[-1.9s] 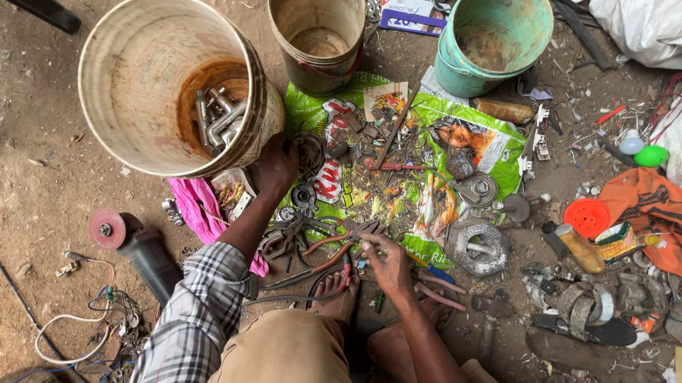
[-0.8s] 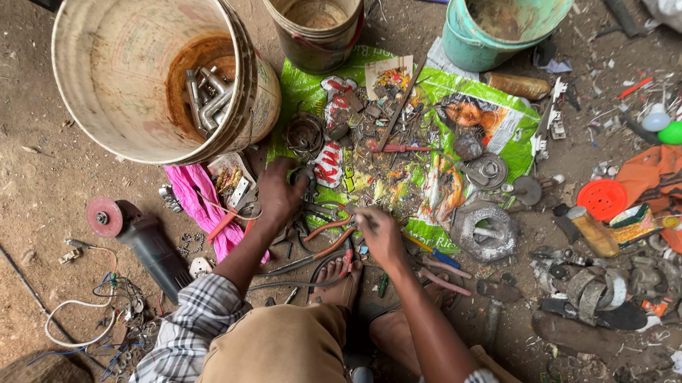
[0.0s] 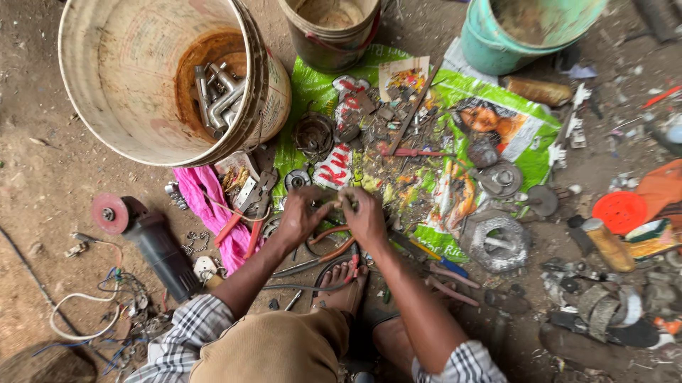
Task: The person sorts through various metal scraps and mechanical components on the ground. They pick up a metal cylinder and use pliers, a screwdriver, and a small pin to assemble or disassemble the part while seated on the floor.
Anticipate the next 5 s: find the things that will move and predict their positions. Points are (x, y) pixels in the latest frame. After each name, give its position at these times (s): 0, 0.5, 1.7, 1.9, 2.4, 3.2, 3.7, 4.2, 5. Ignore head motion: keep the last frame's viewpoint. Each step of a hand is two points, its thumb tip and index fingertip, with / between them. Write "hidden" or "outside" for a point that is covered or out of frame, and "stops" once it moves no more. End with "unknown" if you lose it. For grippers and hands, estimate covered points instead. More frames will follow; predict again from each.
small metal disc with hub: hidden hidden (380, 226) (376, 213) (425, 187) (418, 226) (409, 193) stops
small metal cylinder with pin: hidden hidden hidden hidden hidden (371, 197) (409, 248) (437, 277) (401, 230)
left hand: (334, 201)/(336, 199) (329, 210)/(333, 203) (371, 245)/(368, 237) (370, 229)/(365, 213) (344, 208)/(344, 197) (382, 198)/(382, 188) (396, 244)/(400, 235) (416, 266)/(424, 254) (323, 173)/(310, 135)
right hand: (340, 197)/(338, 195) (358, 101)/(357, 114) (377, 245)/(374, 229) (377, 228)/(372, 220) (434, 187)/(427, 191) (431, 236)/(430, 233) (418, 246)/(422, 230) (429, 269)/(438, 260) (400, 228)/(399, 218)

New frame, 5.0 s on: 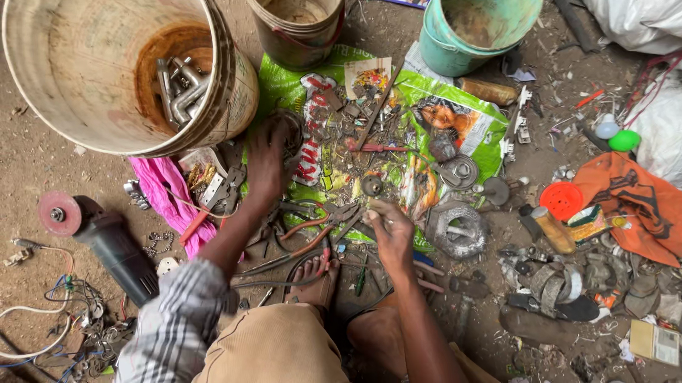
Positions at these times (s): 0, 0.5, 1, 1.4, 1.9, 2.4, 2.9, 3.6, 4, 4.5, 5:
round dark metal housing: (285, 134) (308, 149) (334, 173) (337, 177) (296, 146) stops
hammer: (467, 302) (467, 302) (467, 302) (467, 302) (467, 302) (494, 292) (514, 285) (513, 264) (525, 256) (525, 245) (491, 236)
small metal cylinder with pin: (372, 211) (334, 151) (358, 167) (378, 182) (407, 202) (471, 228) (477, 231) stops
left hand: (294, 165)/(281, 126) (314, 173)/(296, 125) (325, 204)/(324, 148) (326, 206)/(327, 150) (303, 163)/(285, 123) (326, 207)/(324, 165) (341, 220)/(346, 181) (343, 235)/(343, 204) (344, 232)/(343, 202) (337, 226)/(338, 195) (334, 225)/(332, 196)
right hand: (371, 214)/(370, 205) (332, 159)/(333, 151) (344, 175)/(343, 165) (345, 181)/(347, 167) (405, 214)/(403, 201) (461, 234)/(465, 225) (502, 271)/(511, 264) (513, 274)/(509, 271) (505, 264)/(507, 252) (518, 263)/(519, 259) (494, 255)/(492, 253)

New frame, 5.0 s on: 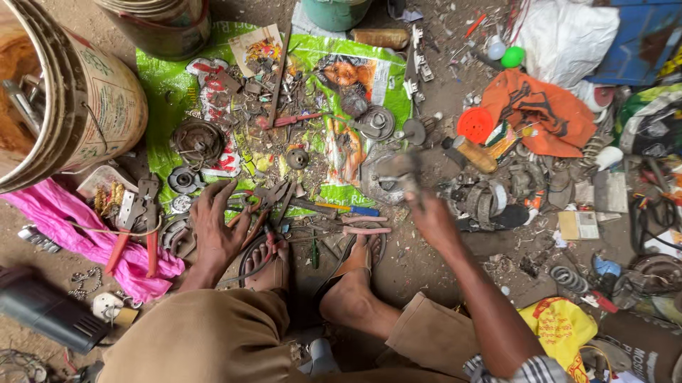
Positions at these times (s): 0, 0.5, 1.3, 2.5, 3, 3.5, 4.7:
hammer: (403, 178) (375, 183) (423, 167) (418, 176) (406, 176) (390, 182) (411, 219)
left hand: (245, 212)/(232, 183) (240, 211)/(221, 182) (238, 210)/(220, 181) (237, 216)/(221, 187) (238, 211)/(221, 182) (240, 208)/(219, 183) (260, 225)/(249, 198)
right hand: (409, 194)/(410, 193) (381, 207)/(390, 208) (420, 191)/(417, 184) (415, 196)/(416, 191) (408, 194)/(414, 203) (399, 200)/(405, 220) (396, 197)/(398, 184)

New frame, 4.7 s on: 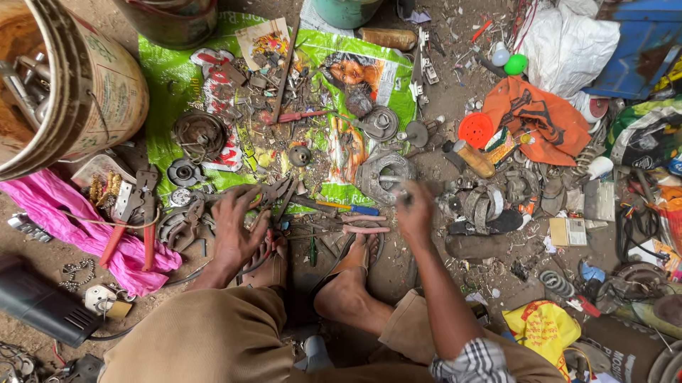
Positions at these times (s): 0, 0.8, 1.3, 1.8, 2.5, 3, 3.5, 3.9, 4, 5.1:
round dark metal housing: (199, 135) (199, 135) (199, 135) (199, 135) (199, 135) (192, 137) (218, 147) (255, 186) (256, 184) (220, 157)
small metal disc with hub: (300, 155) (300, 155) (300, 155) (300, 155) (295, 168) (300, 181) (265, 155) (263, 176) (263, 176) (317, 202)
small metal cylinder with pin: (391, 179) (345, 215) (307, 207) hidden hidden hidden hidden hidden hidden hidden
left hand: (267, 215)/(257, 189) (324, 226)/(330, 204) (279, 209)/(286, 199) outside outside (210, 170)/(174, 125) (232, 168)/(205, 124) (259, 216)/(238, 142) (260, 215)/(239, 142) (40, 126)/outside
right hand: (397, 195)/(400, 183) (369, 213)/(364, 205) (323, 213)/(318, 212) (339, 206)/(334, 208) (300, 175)/(297, 162) (316, 181)/(311, 176) (283, 158)/(281, 150) (273, 169)/(274, 163) (276, 169)/(275, 166) (321, 194)/(317, 186)

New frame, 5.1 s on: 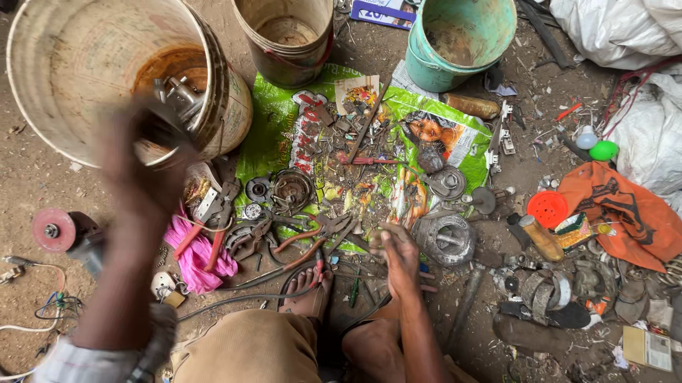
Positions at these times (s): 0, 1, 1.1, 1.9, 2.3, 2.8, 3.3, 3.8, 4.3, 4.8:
small metal disc with hub: (378, 243) (342, 157) (350, 159) hidden hidden hidden hidden hidden hidden hidden
pink-handled pliers: (426, 282) hidden hidden (404, 262) (442, 280) (471, 292) (454, 312) (449, 310) (449, 311) (443, 306)
small metal cylinder with pin: hidden hidden hidden hidden (398, 253) (426, 276) (426, 273) (430, 277) (427, 278) (413, 263)
left hand: (188, 142)/(160, 117) (148, 98)/(141, 93) (165, 117)/(157, 110) (345, 263)/(335, 270) (389, 248)/(380, 248) (408, 274)/(409, 276) (416, 281)/(406, 281) (409, 282)/(397, 289) (418, 286)/(409, 286) (406, 271)/(398, 259)
right hand: (383, 235)/(380, 226) (343, 156)/(345, 147) (353, 161)/(352, 147) (399, 272)/(406, 260) (434, 284)/(424, 266) (426, 300)/(423, 280) (423, 295)/(424, 272) (414, 294)/(423, 271) (416, 296)/(423, 275) (409, 300)/(412, 292)

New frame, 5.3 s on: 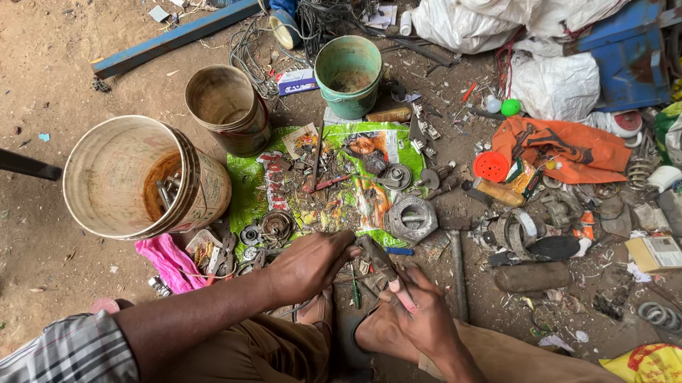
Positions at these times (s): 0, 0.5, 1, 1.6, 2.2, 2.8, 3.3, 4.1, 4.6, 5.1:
pink-handled pliers: (391, 276) (375, 289) (386, 268) (390, 268) (389, 279) (372, 319) (387, 283) (399, 275) (396, 277) (395, 304)
small metal cylinder with pin: (359, 245) (360, 250) (362, 247) (366, 247) (363, 248) (357, 277) (359, 254) (370, 248) (374, 252) (371, 265)
left hand: (358, 252)/(342, 254) (354, 253)/(348, 261) (354, 243)/(343, 261) (359, 251)/(353, 274) (359, 252)/(348, 274) (350, 291)/(338, 299) (352, 262)/(344, 273) (368, 263)/(375, 257) (379, 267)/(379, 278) (364, 269)/(351, 287)
right hand: (390, 298)/(385, 287) (397, 327)/(368, 316) (384, 310)/(376, 304) (388, 279)/(393, 255) (387, 290)/(387, 274) (397, 333)/(382, 333) (377, 303)/(383, 299) (401, 292)/(404, 262) (396, 293)/(400, 271) (388, 327)/(383, 318)

